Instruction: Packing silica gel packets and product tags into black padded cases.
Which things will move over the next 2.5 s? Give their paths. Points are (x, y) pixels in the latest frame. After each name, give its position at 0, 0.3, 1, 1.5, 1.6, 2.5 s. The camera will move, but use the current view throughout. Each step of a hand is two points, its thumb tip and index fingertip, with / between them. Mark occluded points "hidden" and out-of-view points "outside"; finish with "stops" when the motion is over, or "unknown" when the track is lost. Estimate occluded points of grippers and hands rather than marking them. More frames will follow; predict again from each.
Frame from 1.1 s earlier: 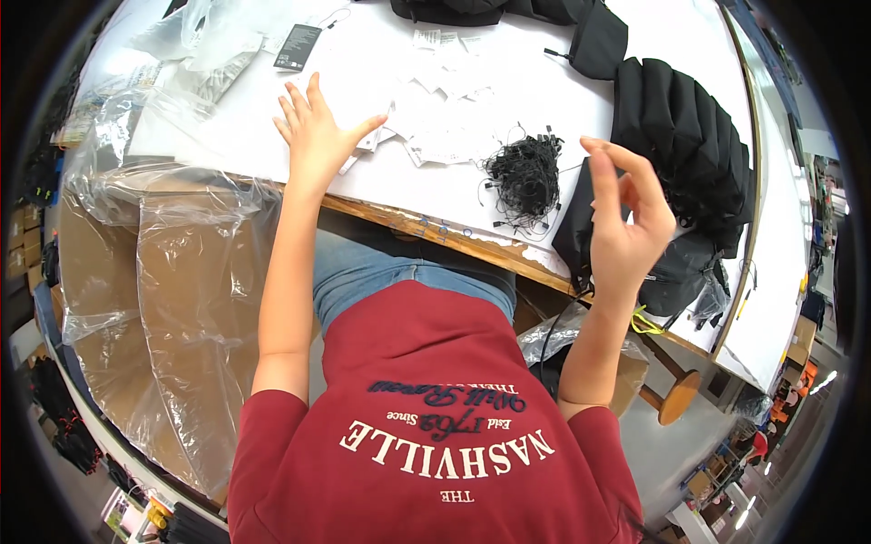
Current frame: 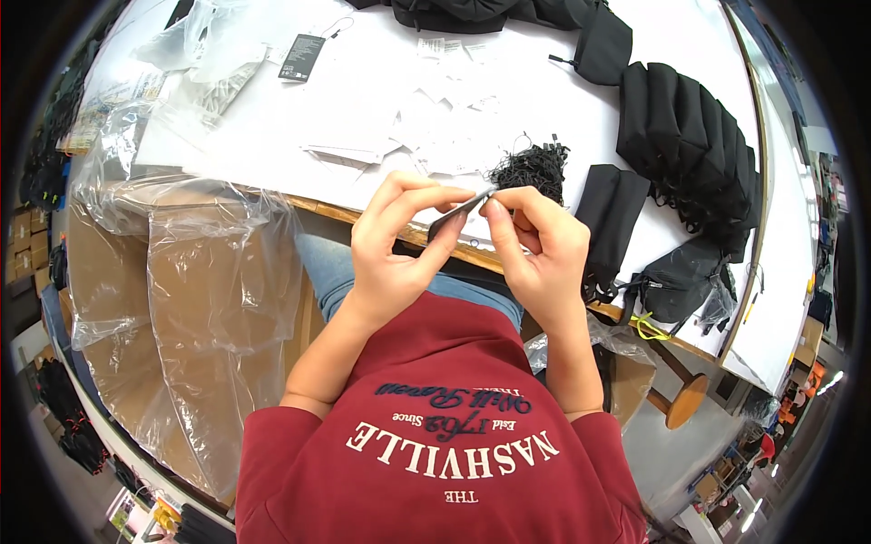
gray and white product tags: (459, 214) (462, 225) (463, 310) (470, 283) (464, 292) (476, 279)
black padded case: (453, 15) (453, 15) (453, 15) (453, 15) (453, 76) (434, 124)
left hand: (456, 218)/(464, 191) (455, 239)/(469, 215) (463, 288)/(466, 288) (431, 20)/(385, 42) (440, 30)/(393, 55) (406, 113)/(410, 80)
right hand: (496, 202)/(496, 204) (491, 222)/(500, 213) (471, 296)/(474, 294) (484, 282)/(482, 288) (478, 292)/(476, 296) (493, 279)/(490, 285)

